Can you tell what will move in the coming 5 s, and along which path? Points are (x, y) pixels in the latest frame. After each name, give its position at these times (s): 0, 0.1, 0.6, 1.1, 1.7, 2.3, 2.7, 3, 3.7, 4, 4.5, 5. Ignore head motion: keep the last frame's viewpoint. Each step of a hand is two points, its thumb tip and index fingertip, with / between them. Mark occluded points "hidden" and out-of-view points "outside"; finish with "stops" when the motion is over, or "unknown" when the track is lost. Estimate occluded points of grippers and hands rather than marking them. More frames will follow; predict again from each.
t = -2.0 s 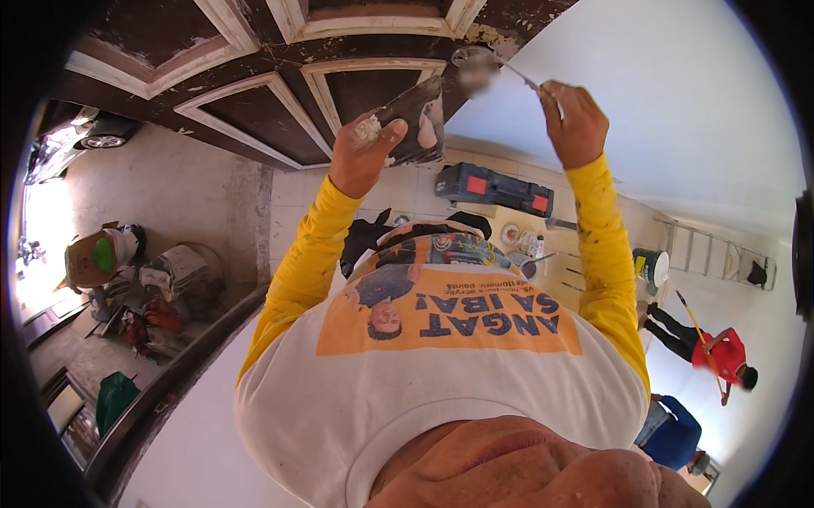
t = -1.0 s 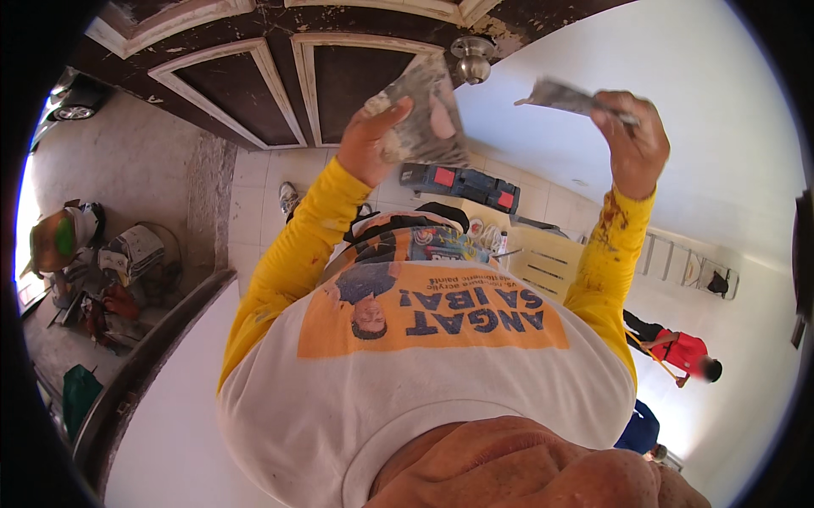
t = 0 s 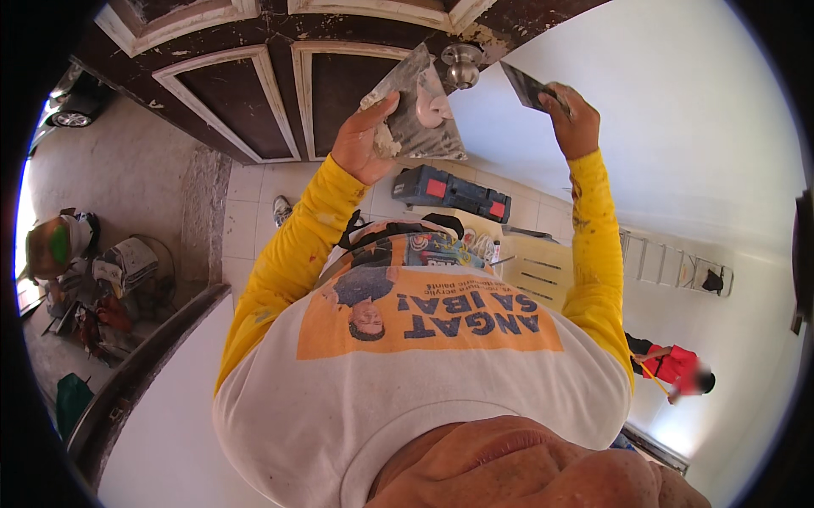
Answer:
wide metal scraper loaded with pink putty: (415, 109) (403, 119) (371, 137) (381, 130) (415, 97) (381, 122) (382, 121) (382, 120) (382, 125) (369, 129) (357, 133) (357, 135)
dark metal putty scraper: (529, 89) (525, 81) (509, 66) (534, 89) (483, 132) (511, 73) (504, 65) (507, 64) (502, 73) (503, 62) (499, 51) (494, 46)
left hand: (386, 97)/(412, 90) (376, 106)/(401, 97) (349, 130)/(369, 119) (355, 122)/(373, 108) (404, 109)/(416, 87) (375, 125)/(381, 115) (370, 119)/(381, 115) (371, 121)/(381, 115) (373, 124)/(380, 119) (358, 128)/(370, 120) (346, 133)/(357, 123) (345, 136)/(354, 126)
right hand: (546, 97)/(549, 89) (537, 85)/(542, 77) (524, 65)/(528, 56) (548, 95)/(557, 92) (500, 142)/(505, 128) (523, 75)/(528, 68) (520, 67)/(526, 60) (524, 66)/(532, 62) (525, 80)/(519, 76) (530, 64)/(521, 59) (524, 42)/(510, 33) (519, 44)/(512, 38)

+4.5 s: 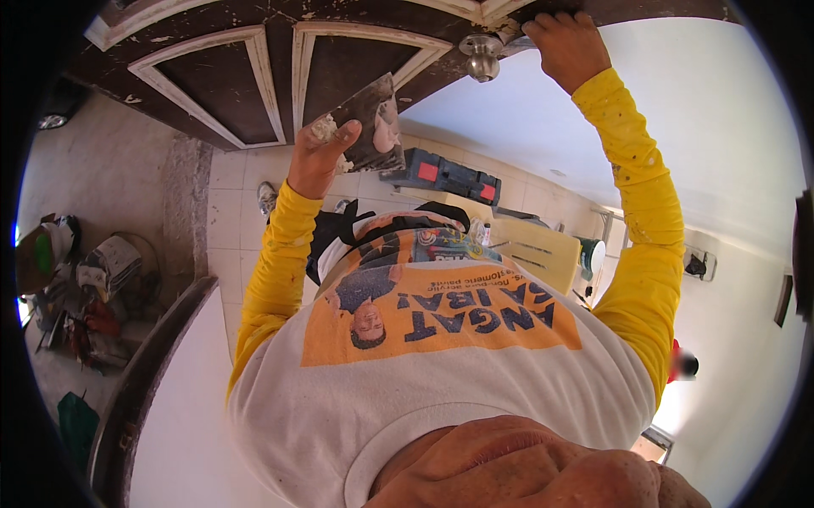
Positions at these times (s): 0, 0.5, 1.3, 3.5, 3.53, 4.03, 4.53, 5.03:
wide metal scraper loaded with pink putty: (368, 126) (368, 128) (369, 133) (443, 122) (443, 118) (403, 38) (393, 51) (387, 83)
dark metal putty scraper: (519, 43) (517, 39) (559, 74) (463, 167) (457, 172) (512, 168) (434, 157) (486, 152)
left hand: (357, 126)/(366, 114) (355, 129)/(363, 118) (355, 131)/(365, 121) (441, 94)/(462, 95) (436, 87)/(459, 89) (383, 29)/(413, 20) (366, 63)/(393, 45) (357, 91)/(388, 59)
right hand: (546, 38)/(533, 26) (544, 41)/(536, 33) (572, 82)/(575, 76) (490, 140)/(485, 135) (482, 141)/(477, 137) (508, 197)/(528, 177) (433, 209)/(449, 175) (462, 215)/(476, 172)

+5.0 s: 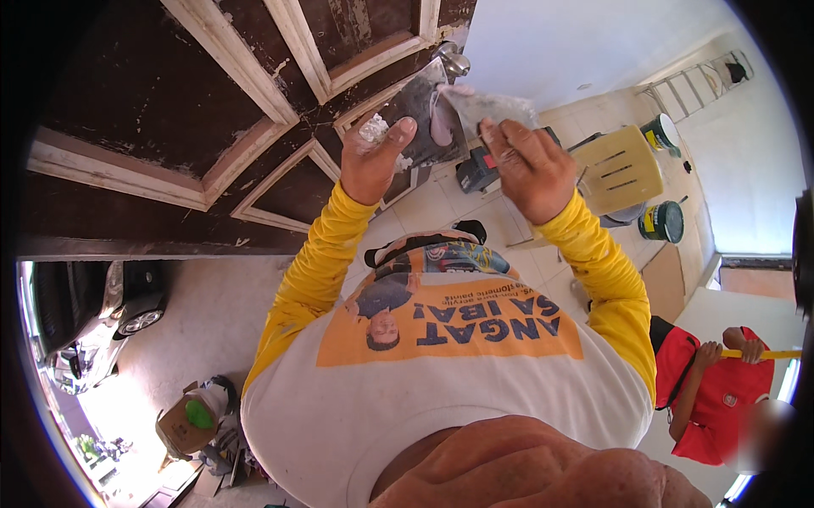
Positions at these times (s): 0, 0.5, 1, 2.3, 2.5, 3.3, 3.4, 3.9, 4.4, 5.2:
wide metal scraper loaded with pink putty: (420, 119) (422, 129) (414, 90) (385, 159) (386, 159) (386, 164) (386, 163) (385, 162) (387, 158) (380, 160)
dark metal putty scraper: (490, 114) (493, 147) (520, 134) (480, 38) (478, 34) (476, 37) (474, 37) (466, 33) (463, 32) (473, 33)
left hand: (410, 133)/(409, 109) (400, 115)/(423, 105) (399, 105)/(404, 84) (379, 163)/(380, 155) stops
right hand: (508, 153)/(491, 126) (498, 114)/(484, 115) (522, 146)/(516, 123) (484, 40)/(479, 34) (481, 38)/(476, 31) (491, 35)/(489, 29) (490, 33)/(486, 27) (477, 28)/(476, 22) (473, 25)/(474, 20) (489, 28)/(486, 23)

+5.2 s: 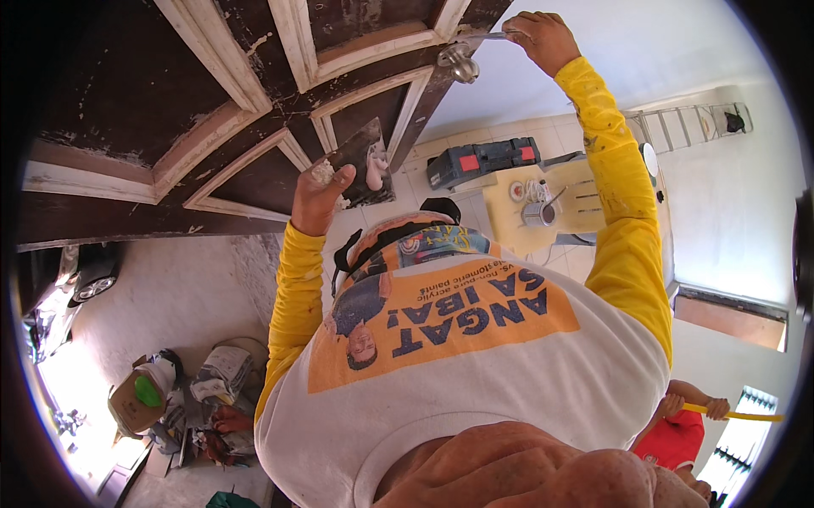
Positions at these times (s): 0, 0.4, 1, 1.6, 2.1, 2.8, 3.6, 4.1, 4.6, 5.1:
wide metal scraper loaded with pink putty: (359, 165) (360, 169) (368, 164) (361, 167) (367, 162) (363, 162) (370, 158) (441, 148) (373, 131) (344, 152)
dark metal putty scraper: (491, 36) (503, 44) (490, 41) (516, 58) (519, 40) (505, 33) (527, 69) (487, 99) (528, 111) (495, 50)
left hand: (355, 171)/(361, 156) (355, 172)/(360, 157) (365, 170)/(369, 156) (358, 168)/(365, 154) (359, 173)/(373, 155) (359, 162)/(369, 153) (362, 159)/(369, 143) (415, 123)/(439, 122) (350, 110)/(375, 97) (324, 139)/(343, 123)
right hand: (510, 35)/(508, 28) (514, 46)/(514, 38) (504, 37)/(502, 30) (525, 53)/(530, 49) (535, 47)/(540, 44) (520, 39)/(526, 37) (543, 71)/(544, 70) (508, 72)/(481, 76) (542, 109)/(543, 105) (514, 52)/(506, 48)

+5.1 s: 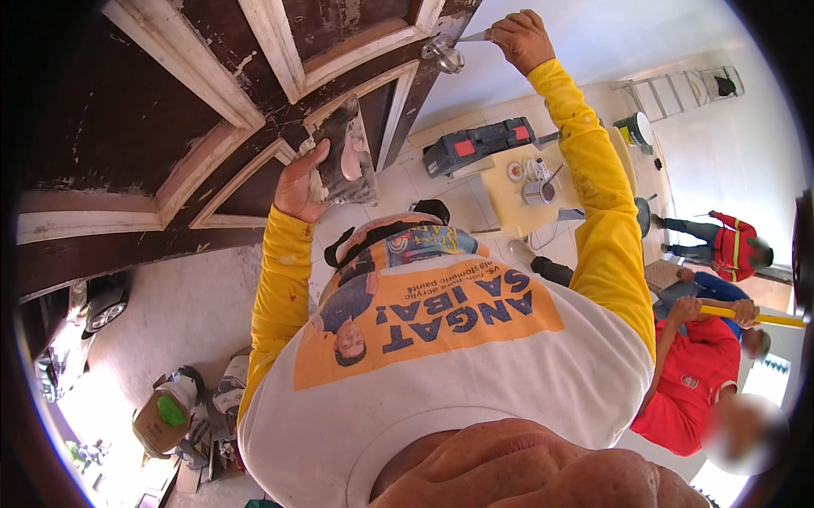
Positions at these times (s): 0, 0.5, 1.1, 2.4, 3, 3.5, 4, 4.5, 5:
wide metal scraper loaded with pink putty: (341, 155) (334, 163) (333, 162) (414, 92) (483, 98) (493, 66) (494, 66) (396, 89) (392, 105)
dark metal putty scraper: (478, 37) (473, 25) (474, 15) (486, 122) (579, 65) (565, 67) (553, 57) (477, 29) (464, 29)
left hand: (320, 145)/(336, 127) (310, 152)/(328, 137) (310, 154)/(326, 138) (415, 98)/(408, 74) (467, 88)/(475, 70) (494, 71)/(492, 55) (494, 66)/(479, 55) (392, 114)/(389, 84) (392, 126)/(379, 99)
right hand: (497, 37)/(489, 33) (492, 21)/(490, 22) (489, 11)/(487, 11) (500, 139)/(497, 117) (598, 56)/(584, 41) (580, 81)/(578, 68) (572, 74)/(564, 62) (503, 35)/(491, 29) (480, 28)/(474, 21)

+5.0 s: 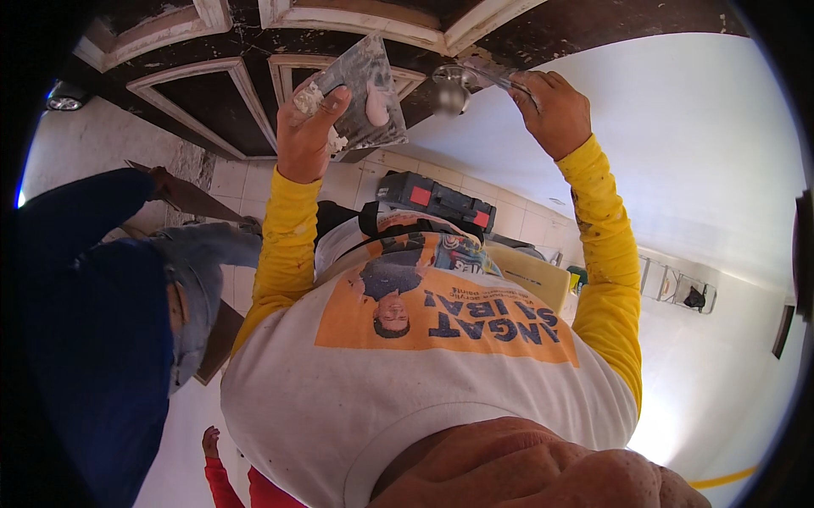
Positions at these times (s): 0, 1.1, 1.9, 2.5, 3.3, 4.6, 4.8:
wide metal scraper loaded with pink putty: (359, 98) (361, 103) (349, 123) (353, 122) (366, 147) (225, 82) (197, 82)
dark metal putty scraper: (499, 80) (523, 82) (488, 70) (520, 84) (532, 152) (318, 168) (291, 215)
left hand: (343, 119)/(349, 82) (350, 102)/(355, 85) (336, 121)/(344, 106) (344, 121)/(351, 105) (344, 145)/(368, 115) (197, 61)/(248, 25) (160, 80)/(203, 28)
right hand: (515, 91)/(515, 80) (545, 86)/(542, 76) (514, 54)/(495, 47) (542, 100)/(536, 87) (560, 157)/(565, 135) (257, 218)/(292, 174) (282, 239)/(303, 209)

